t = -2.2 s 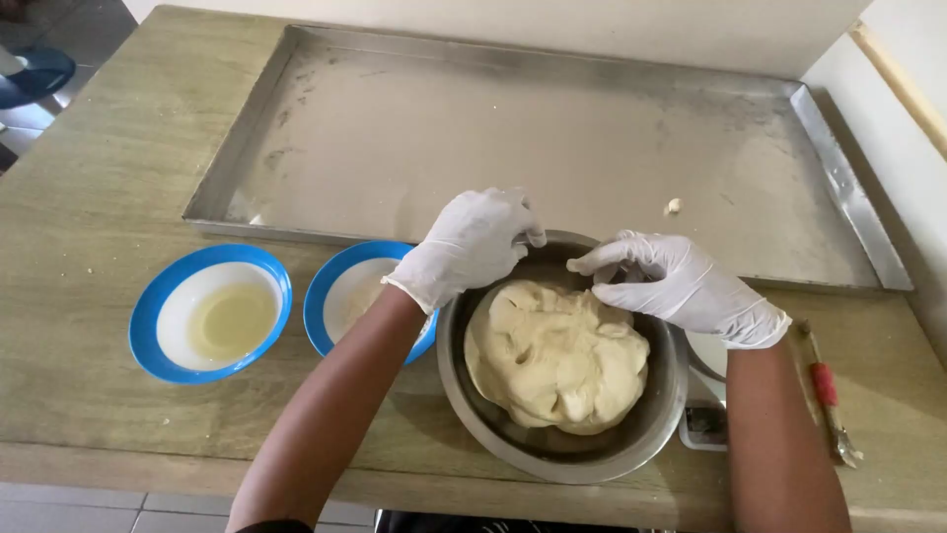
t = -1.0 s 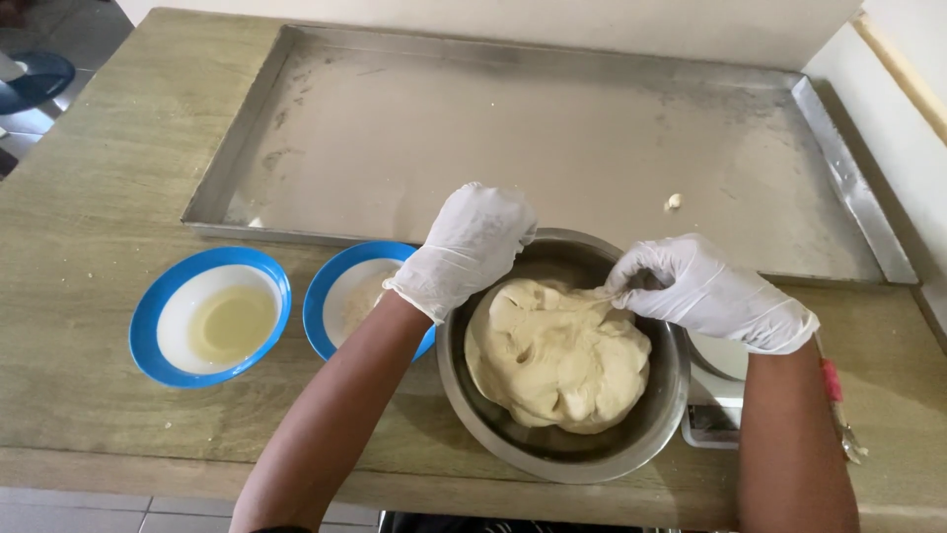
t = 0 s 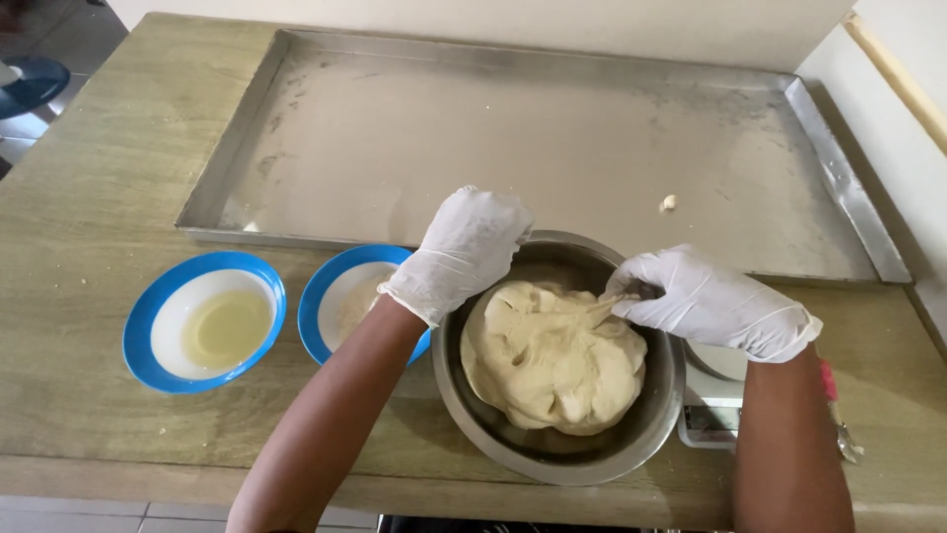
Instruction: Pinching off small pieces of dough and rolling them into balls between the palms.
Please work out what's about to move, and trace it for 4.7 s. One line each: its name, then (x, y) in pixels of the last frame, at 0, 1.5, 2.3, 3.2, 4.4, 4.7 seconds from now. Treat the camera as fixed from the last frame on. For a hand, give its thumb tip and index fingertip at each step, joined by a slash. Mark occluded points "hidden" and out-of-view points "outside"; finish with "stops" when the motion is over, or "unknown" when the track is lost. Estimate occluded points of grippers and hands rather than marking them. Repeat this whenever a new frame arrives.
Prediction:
small piece of dough: hidden (616, 294) (606, 304) (641, 284) (611, 249) (620, 247)
left hand: (489, 241)/(505, 251) (492, 240)/(509, 250) (495, 241)/(509, 250) (491, 241)/(506, 252) (560, 244)/(541, 225) (539, 142)/(574, 160)
right hand: (613, 310)/(602, 310) (614, 295)/(610, 306) (605, 303)/(603, 303) (651, 280)/(625, 290) (590, 277)/(603, 224) (597, 263)/(616, 243)

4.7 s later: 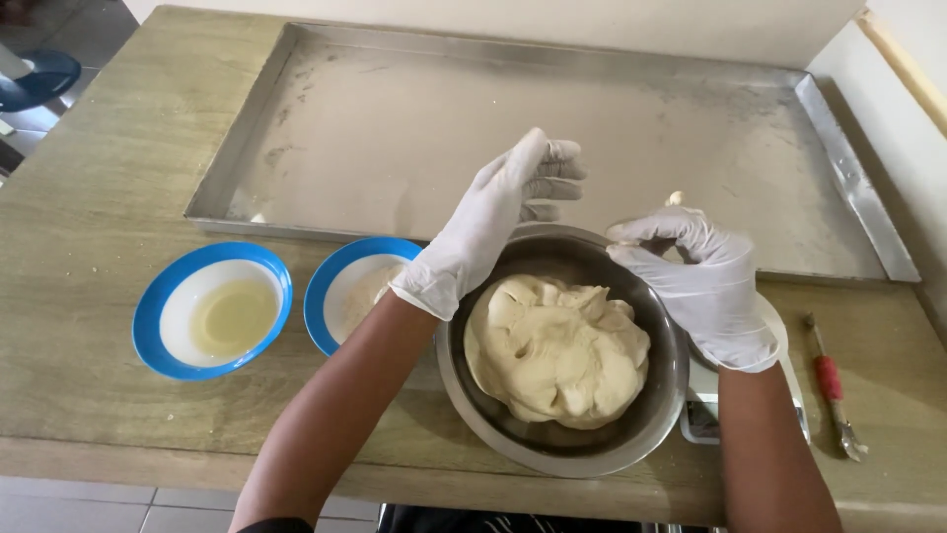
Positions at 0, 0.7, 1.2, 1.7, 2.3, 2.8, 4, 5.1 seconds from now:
small piece of dough: (621, 238) (540, 223) (540, 234) (532, 231) hidden hidden hidden hidden
left hand: (541, 132)/(577, 150) (493, 169)/(577, 158) (480, 160)/(591, 163) (478, 163)/(573, 162) (512, 270)/(585, 146) (488, 356)/(452, 167) (528, 312)/(506, 142) (521, 164)/(552, 121)
right hand: (599, 254)/(618, 234) (552, 234)/(542, 204) (557, 226)/(574, 184) (552, 233)/(548, 188) (600, 240)/(627, 202) (584, 232)/(620, 182) (595, 213)/(605, 154) (534, 223)/(525, 94)

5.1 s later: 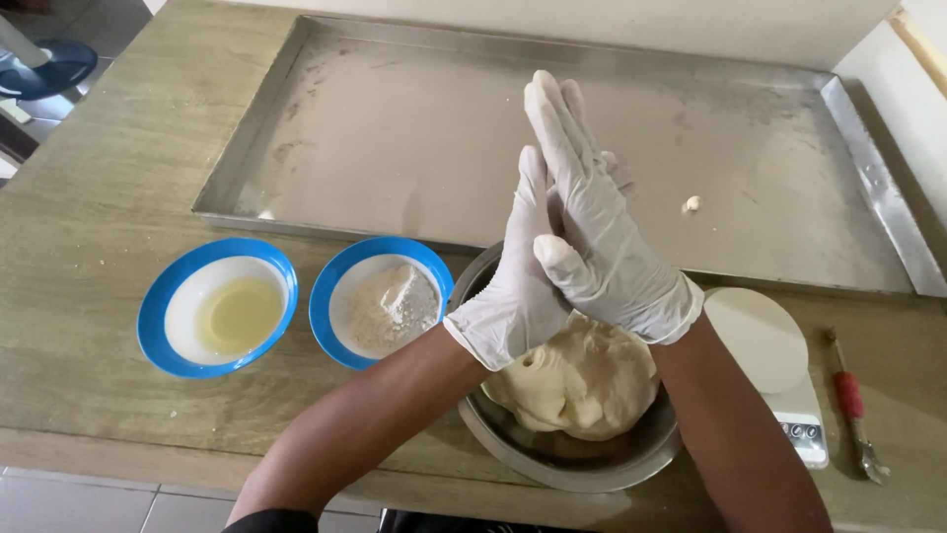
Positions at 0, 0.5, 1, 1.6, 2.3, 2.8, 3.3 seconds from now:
left hand: (532, 169)/(565, 123) (522, 311)/(514, 124) (521, 312)/(516, 148) (506, 292)/(533, 136) (506, 250)/(558, 139) (510, 166)/(567, 87) (563, 179)/(600, 143)
right hand: (543, 234)/(538, 96) (725, 201)/(689, 99) (612, 231)/(617, 175) (628, 243)/(630, 185) (484, 274)/(497, 192) (541, 312)/(535, 140) (576, 249)/(574, 108)

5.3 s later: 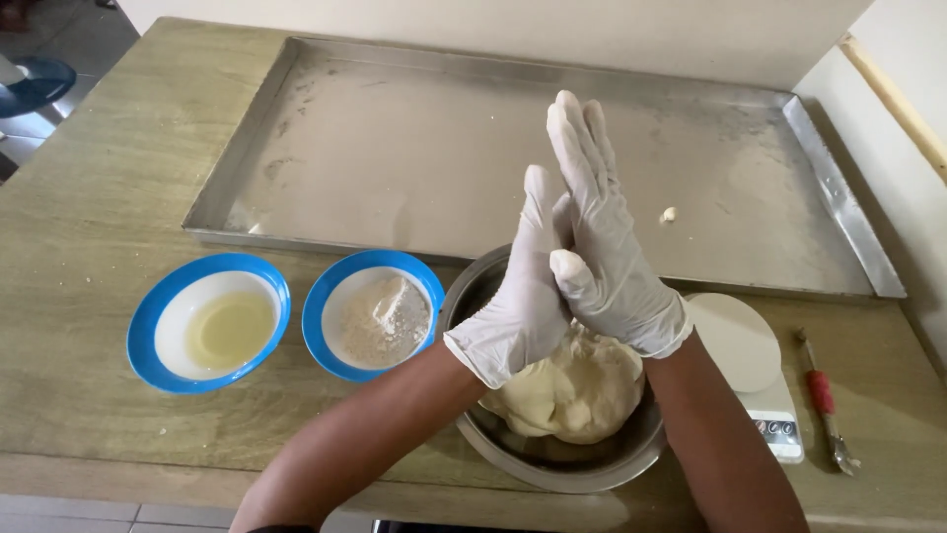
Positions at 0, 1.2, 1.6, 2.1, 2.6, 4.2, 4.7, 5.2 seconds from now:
left hand: (536, 178)/(612, 161) (538, 191)/(596, 175) (507, 256)/(524, 122) (493, 203)/(546, 118) (513, 177)/(612, 162) (499, 157)/(579, 139) (530, 196)/(569, 172) (571, 236)/(560, 162)
right hand: (563, 263)/(559, 118) (558, 254)/(541, 116) (501, 259)/(520, 156) (525, 335)/(517, 173) (555, 273)/(553, 124) (561, 290)/(556, 149) (611, 227)/(583, 108) (693, 162)/(590, 119)

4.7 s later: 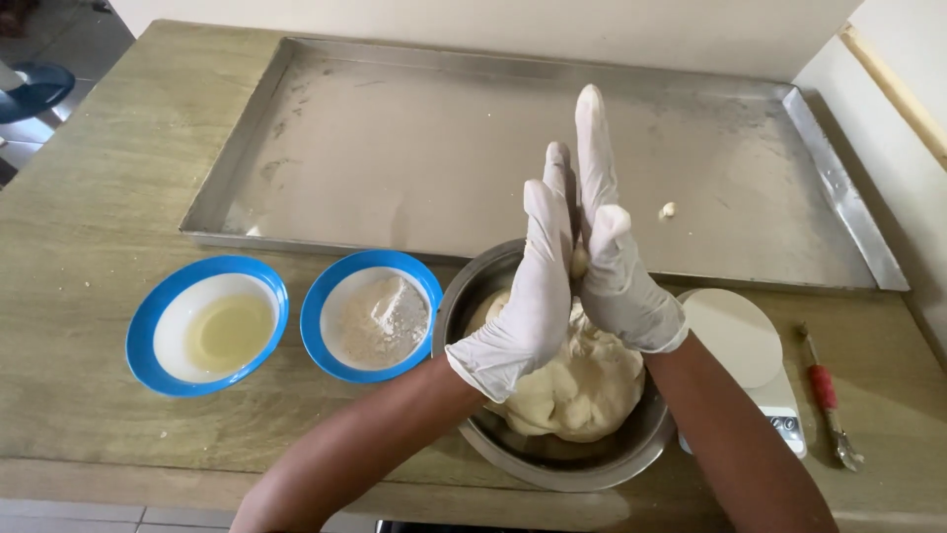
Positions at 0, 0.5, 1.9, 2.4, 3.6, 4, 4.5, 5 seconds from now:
left hand: (532, 196)/(571, 171) (574, 236)/(562, 162) (603, 225)/(589, 139) (604, 231)/(578, 157) (563, 171)/(547, 105) (606, 194)/(563, 119) (601, 206)/(599, 120) (606, 200)/(579, 131)
right hand: (615, 228)/(585, 107) (697, 160)/(592, 118) (685, 143)/(589, 129) (730, 176)/(640, 109) (647, 185)/(575, 143) (730, 173)/(610, 110) (669, 177)/(599, 120) (747, 185)/(641, 104)

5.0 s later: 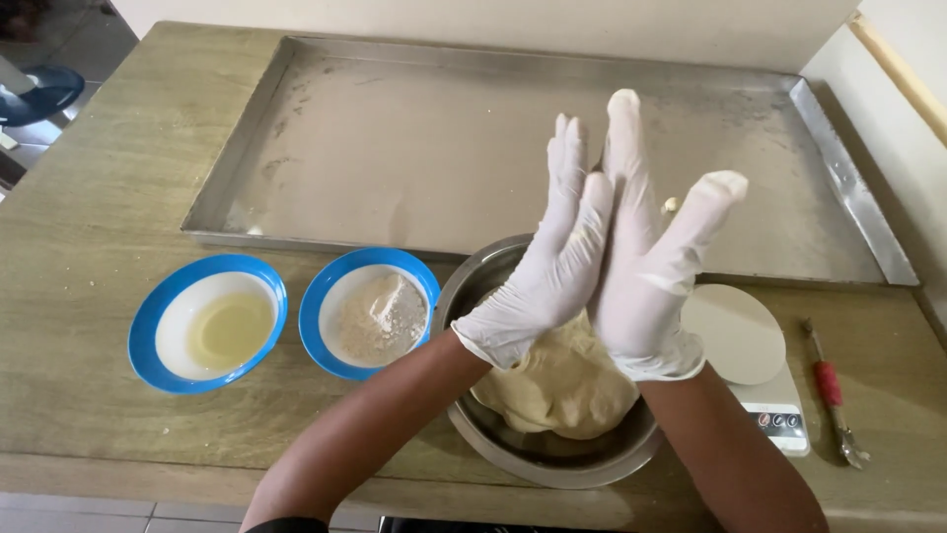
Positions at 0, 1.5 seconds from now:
left hand: (599, 197)/(571, 128) (564, 174)/(572, 95)
right hand: (737, 181)/(632, 99) (679, 185)/(589, 134)

